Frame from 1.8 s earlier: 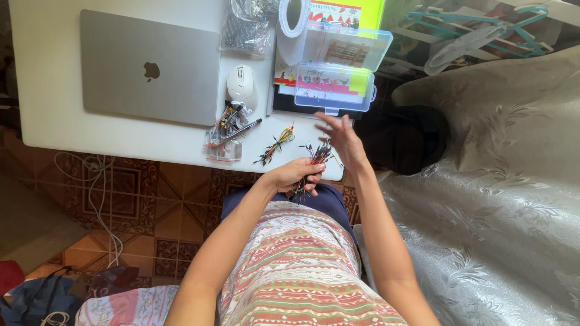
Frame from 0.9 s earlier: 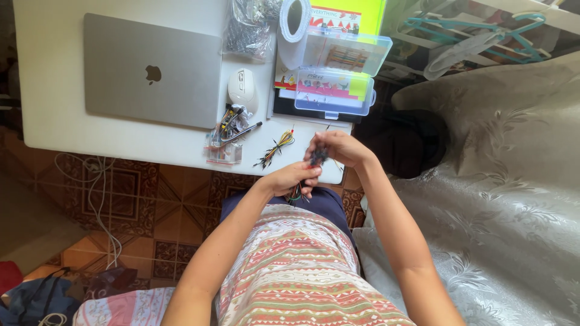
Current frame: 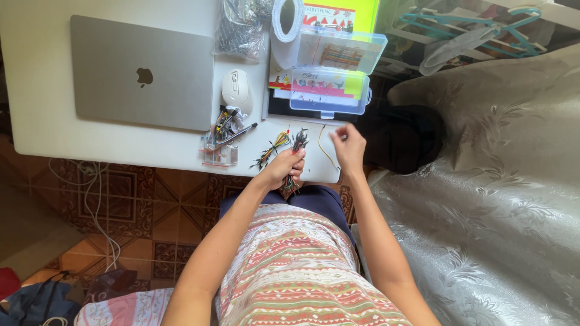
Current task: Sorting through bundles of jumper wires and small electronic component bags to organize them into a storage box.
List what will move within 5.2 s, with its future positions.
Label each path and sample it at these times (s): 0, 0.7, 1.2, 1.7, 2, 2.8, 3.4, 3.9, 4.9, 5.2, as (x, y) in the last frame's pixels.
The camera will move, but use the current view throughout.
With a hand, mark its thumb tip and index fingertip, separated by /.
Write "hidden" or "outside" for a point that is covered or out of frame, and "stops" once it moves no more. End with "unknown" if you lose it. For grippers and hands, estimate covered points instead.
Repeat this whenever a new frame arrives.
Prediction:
bundle of black and red jumper wires: (295, 160) (300, 160) (308, 170) (324, 158) (328, 155) (327, 158) (323, 152) (300, 144) (313, 139) (316, 141)
single yellow jumper wire: (322, 148) (324, 162) (309, 159) (328, 152) (334, 147) (326, 143) (321, 142) hidden hidden (298, 165)
left hand: (304, 150)/(299, 159) (312, 151)/(310, 160) (319, 170)/(313, 178) (315, 141)/(330, 161) (325, 151)/(329, 165) (323, 154)/(329, 169) (319, 147)/(325, 133) (301, 139)/(306, 129) (311, 144)/(315, 129) (314, 147)/(317, 124)
right hand: (329, 131)/(333, 133) (324, 154)/(325, 152) (323, 171)/(312, 160) (334, 147)/(328, 149) (337, 146)/(330, 148) (328, 157)/(318, 147) (329, 156)/(330, 163) (314, 156)/(310, 159) (318, 140)/(315, 136) (328, 134)/(322, 134)

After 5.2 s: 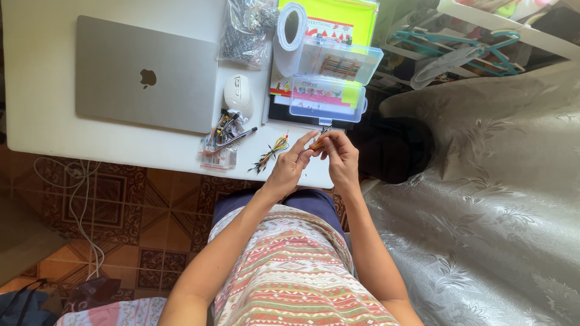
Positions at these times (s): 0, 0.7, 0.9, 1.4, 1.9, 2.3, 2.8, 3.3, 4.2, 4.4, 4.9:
bundle of black and red jumper wires: (314, 146) (300, 147) (308, 149) (312, 157) (327, 166) (327, 163) (322, 160) (324, 153) (320, 140) (299, 131) (320, 145)
single yellow jumper wire: (315, 147) (302, 146) (310, 149) (311, 153) (316, 154) (321, 156) (327, 157) (324, 153) (319, 143) (302, 133) (319, 147)
left hand: (312, 152)/(315, 130) (296, 141)/(296, 140) (302, 144)/(302, 142) (306, 147)/(309, 148) (329, 167)/(326, 164) (326, 162)/(326, 158) (324, 159)/(324, 156) (324, 155)/(323, 150) (311, 144)/(310, 139) (295, 130)/(295, 126) (314, 151)/(313, 144)
right hand: (325, 139)/(320, 139) (318, 156)/(315, 153) (330, 158)/(326, 157) (328, 160)/(321, 157) (331, 158)/(327, 155) (338, 155)/(336, 150) (330, 158)/(333, 151) (325, 159)/(328, 154) (328, 166)/(323, 162) (322, 164)/(316, 162) (325, 154)/(320, 152)

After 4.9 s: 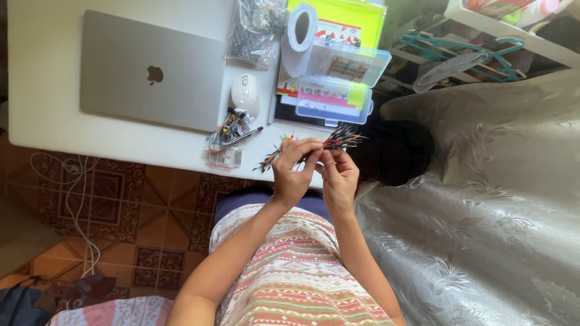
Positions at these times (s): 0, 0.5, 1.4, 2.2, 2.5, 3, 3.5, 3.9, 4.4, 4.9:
bundle of black and red jumper wires: (324, 145) (329, 149) (349, 171) (333, 162) (331, 163) (331, 166) (333, 166) (332, 166) (331, 166) (328, 163)
single yellow jumper wire: (324, 148) (329, 150) (350, 171) (334, 161) (331, 163) (333, 167) (333, 167) (332, 166) stops
left hand: (319, 151)/(318, 144) (324, 153)/(323, 147) (345, 171)/(348, 164) (328, 166)/(331, 162) (329, 167)/(326, 157) (329, 170)/(329, 165) (327, 171)/(330, 165) (327, 170)/(327, 165) (326, 171)/(328, 164) (322, 166)/(326, 159)
right hand: (328, 154)/(324, 152) (332, 151)/(326, 146) (354, 176)/(356, 167) (342, 164)/(342, 156) (336, 165)/(336, 161) (338, 164)/(338, 157) (338, 168)/(343, 163) (338, 174)/(339, 165) (339, 174)/(340, 164) (334, 171)/(337, 163)

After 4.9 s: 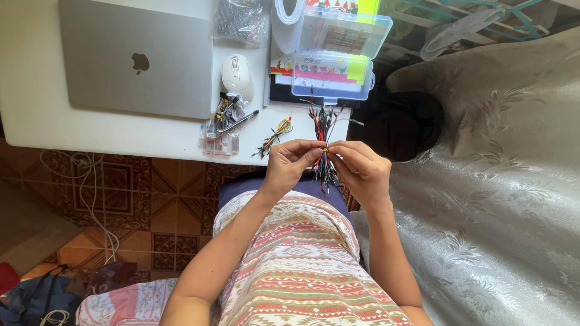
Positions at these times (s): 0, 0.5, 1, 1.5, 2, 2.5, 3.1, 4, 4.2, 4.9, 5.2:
bundle of black and red jumper wires: (324, 149) (321, 146) (319, 143) (320, 140) (323, 144) (329, 143) (330, 147) (331, 149) (332, 153) (335, 162) (335, 161)
single yellow jumper wire: (325, 149) (323, 149) (320, 146) hidden hidden hidden hidden (333, 149) (334, 155) (338, 166) (338, 163)
left hand: (318, 151)/(323, 144) (318, 154)/(322, 148) (317, 149)/(319, 144) (317, 146)/(318, 141) (321, 154)/(322, 143) (327, 145)/(323, 141) (330, 152)/(330, 145) (324, 153)/(326, 147) (327, 160)/(328, 152) (332, 172)/(329, 166) (335, 170)/(330, 165)
right hand: (330, 156)/(332, 148) (325, 154)/(328, 148) (323, 151)/(325, 144) (323, 148)/(324, 139) (328, 153)/(328, 144) (335, 146)/(336, 141) (339, 154)/(335, 146) (343, 157)/(341, 148) (338, 159)/(341, 153) (343, 170)/(346, 169) (340, 170)/(345, 165)

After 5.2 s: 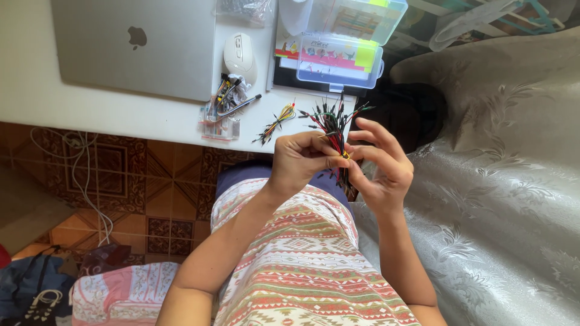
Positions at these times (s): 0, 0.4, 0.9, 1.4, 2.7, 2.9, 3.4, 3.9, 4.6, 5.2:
bundle of black and red jumper wires: (342, 152) (340, 153) (343, 145) (338, 144) (321, 135) (329, 137) (321, 141) (323, 143) (318, 137) (305, 125)
single yellow jumper wire: (345, 155) (343, 156) (343, 147) (339, 146) hidden hidden hidden (323, 148) (318, 137) (305, 126)
left hand: (341, 161)/(336, 156) (341, 161)/(336, 157) (327, 145)/(328, 137) (328, 149)/(329, 141) (322, 157)/(325, 151) (322, 159)/(327, 151) (319, 166)/(316, 154) (319, 146)/(310, 136) (312, 132)/(305, 132) (302, 126)/(299, 126)
right hand: (347, 162)/(352, 157) (344, 160)/(351, 157) (348, 154)/(352, 152) (343, 147)/(347, 144) (328, 156)/(333, 146) (332, 155)/(339, 143) (320, 155)/(325, 147) (328, 154)/(329, 145) (322, 140)/(328, 134) (309, 129)/(309, 123)

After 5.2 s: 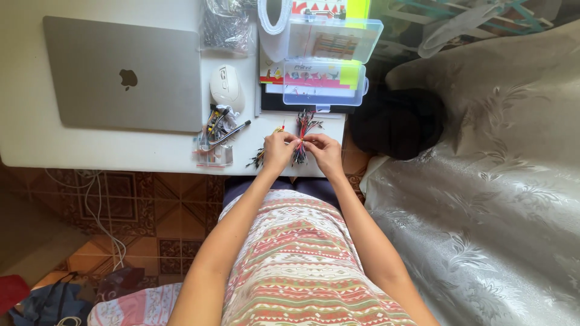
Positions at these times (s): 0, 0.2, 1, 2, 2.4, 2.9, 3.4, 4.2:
bundle of black and red jumper wires: (301, 139) (297, 139) (304, 137) (301, 135) (300, 136) (299, 136) (298, 135) (335, 155)
single yellow jumper wire: (301, 139) (298, 140) hidden (301, 138) (300, 138) (297, 140) (297, 138) (333, 157)
left hand: (299, 140)/(295, 139) (296, 140)/(293, 138) (298, 145)/(302, 142) (301, 140)/(300, 137) (298, 138)/(298, 136) (294, 135)/(291, 137) (292, 134)/(291, 134) (270, 148)/(257, 134)
right hand: (305, 142)/(304, 136) (303, 141)/(301, 139) (303, 141)/(305, 138) (304, 142)/(305, 135) (303, 143)/(305, 137) (302, 143)/(305, 141) (304, 141)/(306, 138) (332, 162)/(329, 154)

